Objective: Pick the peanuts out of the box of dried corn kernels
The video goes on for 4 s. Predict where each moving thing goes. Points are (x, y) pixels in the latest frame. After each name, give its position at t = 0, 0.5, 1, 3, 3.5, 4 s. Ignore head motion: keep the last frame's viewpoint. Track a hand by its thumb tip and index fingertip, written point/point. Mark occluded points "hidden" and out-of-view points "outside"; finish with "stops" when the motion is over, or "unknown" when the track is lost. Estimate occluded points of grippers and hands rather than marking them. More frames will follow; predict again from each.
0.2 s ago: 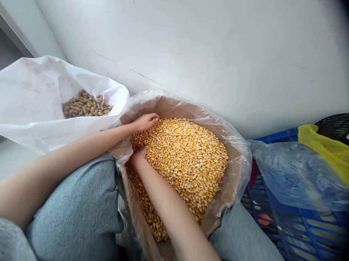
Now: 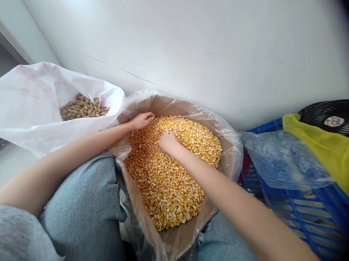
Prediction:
dried yellow corn kernels: (175, 163) (170, 168) hidden hidden hidden (172, 170)

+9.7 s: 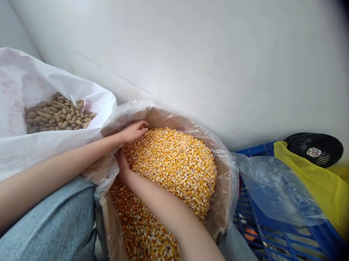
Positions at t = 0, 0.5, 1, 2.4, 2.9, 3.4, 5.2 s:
dried yellow corn kernels: hidden hidden hidden (169, 184) (169, 189) (168, 193) (169, 192)
left hand: (147, 129)/(148, 126) (145, 132)/(146, 131) (148, 131)/(149, 131) (147, 132)/(149, 133) (148, 133)/(148, 134) (150, 132)/(150, 133) (146, 127)/(148, 127)

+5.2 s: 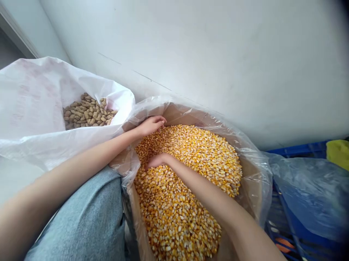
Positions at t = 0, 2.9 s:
dried yellow corn kernels: (187, 188) (186, 181)
left hand: (164, 123)/(166, 123) (173, 173)/(163, 164)
right hand: (144, 170)/(146, 168) (172, 146)/(166, 143)

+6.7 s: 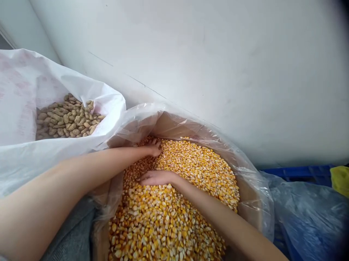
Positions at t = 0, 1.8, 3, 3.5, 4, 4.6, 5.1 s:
dried yellow corn kernels: (173, 202) (172, 203) (173, 197) (173, 207) (169, 215) (166, 209) (165, 210)
left hand: (164, 150)/(161, 141) (160, 149)/(157, 141) (191, 188)/(190, 172) (178, 157)/(177, 149) (172, 148)/(173, 144) (171, 139)/(175, 133) (169, 147)/(169, 139)
right hand: (140, 184)/(138, 186) (146, 180)/(145, 183) (161, 251)/(147, 233) outside (148, 246)/(139, 239) (156, 159)/(155, 148) (214, 164)/(215, 160)

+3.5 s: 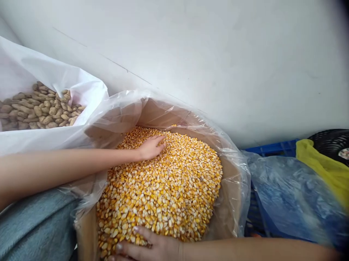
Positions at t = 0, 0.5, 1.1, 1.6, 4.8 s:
dried yellow corn kernels: (161, 190) (158, 198) (155, 193) (156, 194) (161, 209)
left hand: (165, 144)/(165, 136) (159, 136)/(160, 132) (158, 127)/(161, 121) (156, 135)/(157, 127) unknown
right hand: outside (138, 227)/(129, 223) (144, 148)/(142, 137) (199, 147)/(201, 145) (170, 207)/(164, 201)

